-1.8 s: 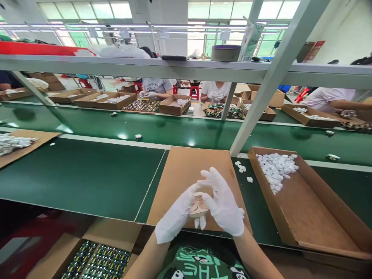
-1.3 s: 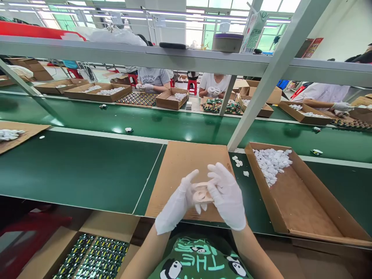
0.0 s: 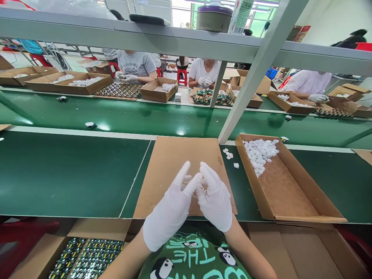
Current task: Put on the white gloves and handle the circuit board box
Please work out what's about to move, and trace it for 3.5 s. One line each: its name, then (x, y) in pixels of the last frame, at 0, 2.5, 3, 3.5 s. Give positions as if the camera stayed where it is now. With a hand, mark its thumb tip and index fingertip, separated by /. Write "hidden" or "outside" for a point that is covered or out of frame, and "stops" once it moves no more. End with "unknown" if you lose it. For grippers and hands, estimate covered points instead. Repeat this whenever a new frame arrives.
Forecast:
beige earbud case: hidden (214, 182) (215, 185) (192, 185)
right hand: (199, 182)/(200, 166) (226, 180)/(234, 167) (226, 180)/(232, 166) (201, 175)/(205, 159)

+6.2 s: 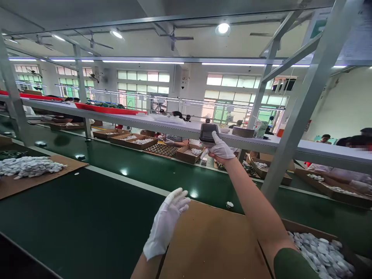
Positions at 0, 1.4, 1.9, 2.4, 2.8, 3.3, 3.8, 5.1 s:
smartphone in black case: hidden (226, 257) (224, 257) (228, 262) (224, 260) (228, 265) (228, 262) (224, 261)
left hand: (172, 193)/(180, 187) (220, 216)/(227, 197) (216, 211)/(224, 194) (221, 219)/(230, 201) (216, 212)/(228, 198) (223, 218)/(232, 203) (221, 213)/(233, 200) (215, 211)/(228, 198)

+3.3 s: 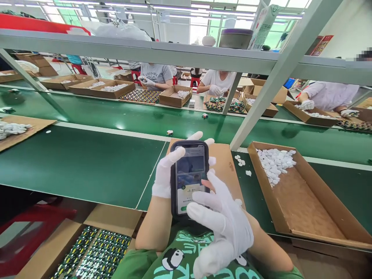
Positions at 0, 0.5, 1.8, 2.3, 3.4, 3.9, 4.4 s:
smartphone in black case: (189, 180) (190, 178) (186, 178) (192, 182) (194, 200) (188, 199) (186, 199)
left hand: (185, 147)/(202, 132) (183, 142)/(204, 129) (177, 141)/(198, 128) (180, 144)/(202, 133) (164, 156)/(203, 140) (161, 158)/(198, 138) (165, 142)/(199, 143)
right hand: (186, 278)/(180, 259) (210, 240)/(223, 223) (207, 248)/(208, 222) (219, 256)/(194, 233) (199, 273)/(183, 246) (193, 278)/(182, 246) (185, 276)/(181, 247)

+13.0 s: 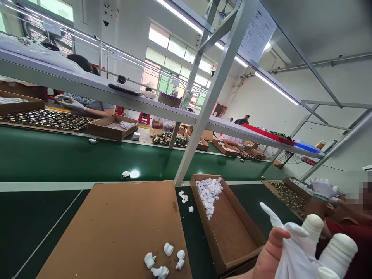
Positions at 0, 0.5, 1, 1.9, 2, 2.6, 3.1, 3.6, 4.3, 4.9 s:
left hand: (290, 233)/(335, 239) (240, 196)/(262, 194) (127, 262)/(144, 220) (127, 221)/(138, 222) (124, 224)/(133, 227) (134, 230)/(143, 239) (159, 241)/(170, 258) outside/(168, 261) (168, 250)/(159, 255) outside

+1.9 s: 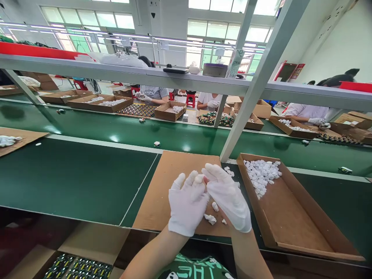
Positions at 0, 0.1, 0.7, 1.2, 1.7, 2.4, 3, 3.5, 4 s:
left hand: (185, 174)/(192, 176) (183, 176)/(189, 178) (190, 182)/(197, 188) (208, 194)/(217, 207) (209, 216)/(216, 208) (215, 202)/(208, 203) (220, 224)/(212, 229) (220, 219)/(223, 222) (231, 246)/(226, 231)
right hand: (230, 185)/(215, 167) (225, 184)/(214, 169) (238, 203)/(237, 183) (239, 201)/(239, 175) (270, 184)/(241, 163) (256, 180)/(234, 162) (275, 194)/(251, 167) (251, 175)/(235, 160) (238, 181)/(224, 171)

